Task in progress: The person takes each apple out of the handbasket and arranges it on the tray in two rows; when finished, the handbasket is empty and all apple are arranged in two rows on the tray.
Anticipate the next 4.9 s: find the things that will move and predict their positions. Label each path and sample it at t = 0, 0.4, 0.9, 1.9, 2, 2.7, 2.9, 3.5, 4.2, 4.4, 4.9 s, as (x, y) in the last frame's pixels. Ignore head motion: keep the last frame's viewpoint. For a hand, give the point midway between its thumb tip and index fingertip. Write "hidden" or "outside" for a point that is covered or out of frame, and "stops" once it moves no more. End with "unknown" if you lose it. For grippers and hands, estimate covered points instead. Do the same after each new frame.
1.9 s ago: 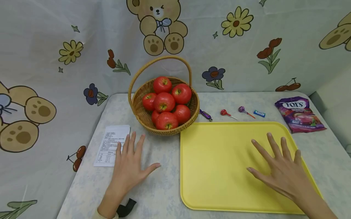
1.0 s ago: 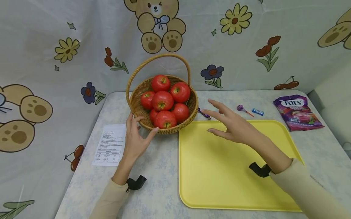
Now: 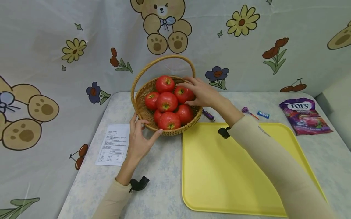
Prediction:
red apple: (183, 94) (183, 94) (183, 95) (210, 109) (213, 114) (210, 138) (209, 139) stops
right hand: (184, 95) (182, 97) (183, 98) (212, 113) (215, 118) (212, 141) (210, 142) (209, 143) (206, 122) (194, 114) (170, 121)

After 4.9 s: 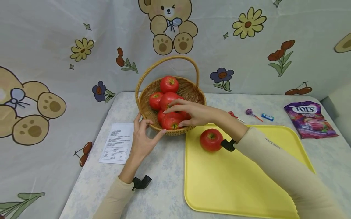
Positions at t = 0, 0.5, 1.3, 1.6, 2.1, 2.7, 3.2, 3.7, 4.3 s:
red apple: (172, 122) (172, 122) (172, 122) (173, 121) (176, 115) (209, 103) (235, 125) (236, 136) (237, 140)
right hand: (174, 121) (174, 125) (174, 124) (175, 122) (179, 114) (213, 104) (241, 124) (241, 133) (242, 137)

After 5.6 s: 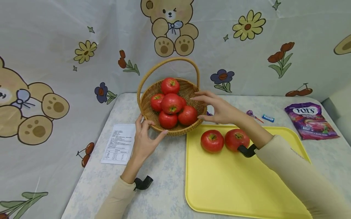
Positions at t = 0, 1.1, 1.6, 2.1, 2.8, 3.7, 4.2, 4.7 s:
red apple: (171, 103) (170, 105) (171, 104) (173, 100) (212, 103) (264, 133) (264, 140) (263, 142)
right hand: (198, 110) (172, 107) (172, 107) (175, 101) (218, 105) (273, 135) (272, 142) (270, 142)

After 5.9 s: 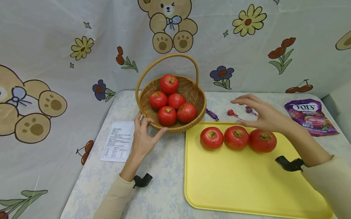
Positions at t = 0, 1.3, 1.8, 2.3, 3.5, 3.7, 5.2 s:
red apple: (187, 113) (184, 114) (184, 114) (183, 108) (257, 112) (274, 121) (287, 139)
right hand: (238, 114) (182, 116) (184, 117) (182, 110) (261, 118) (279, 126) (289, 143)

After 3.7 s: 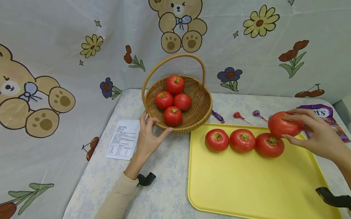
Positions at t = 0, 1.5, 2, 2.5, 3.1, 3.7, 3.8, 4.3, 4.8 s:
red apple: (285, 125) (298, 144) stops
right hand: (289, 131) (298, 149) (286, 138) (234, 123) (186, 114) (172, 117) (171, 117) (172, 120) (172, 121)

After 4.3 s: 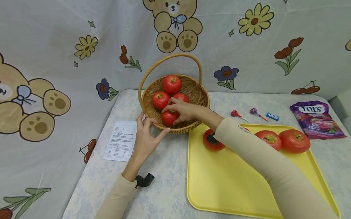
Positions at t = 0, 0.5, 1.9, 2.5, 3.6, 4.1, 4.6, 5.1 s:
red apple: (170, 117) (170, 118) (182, 113) (206, 115) (230, 162) (222, 167) (219, 168) (218, 169)
right hand: (170, 120) (170, 121) (182, 115) (209, 120) (233, 168) (224, 172) (219, 174) (217, 176)

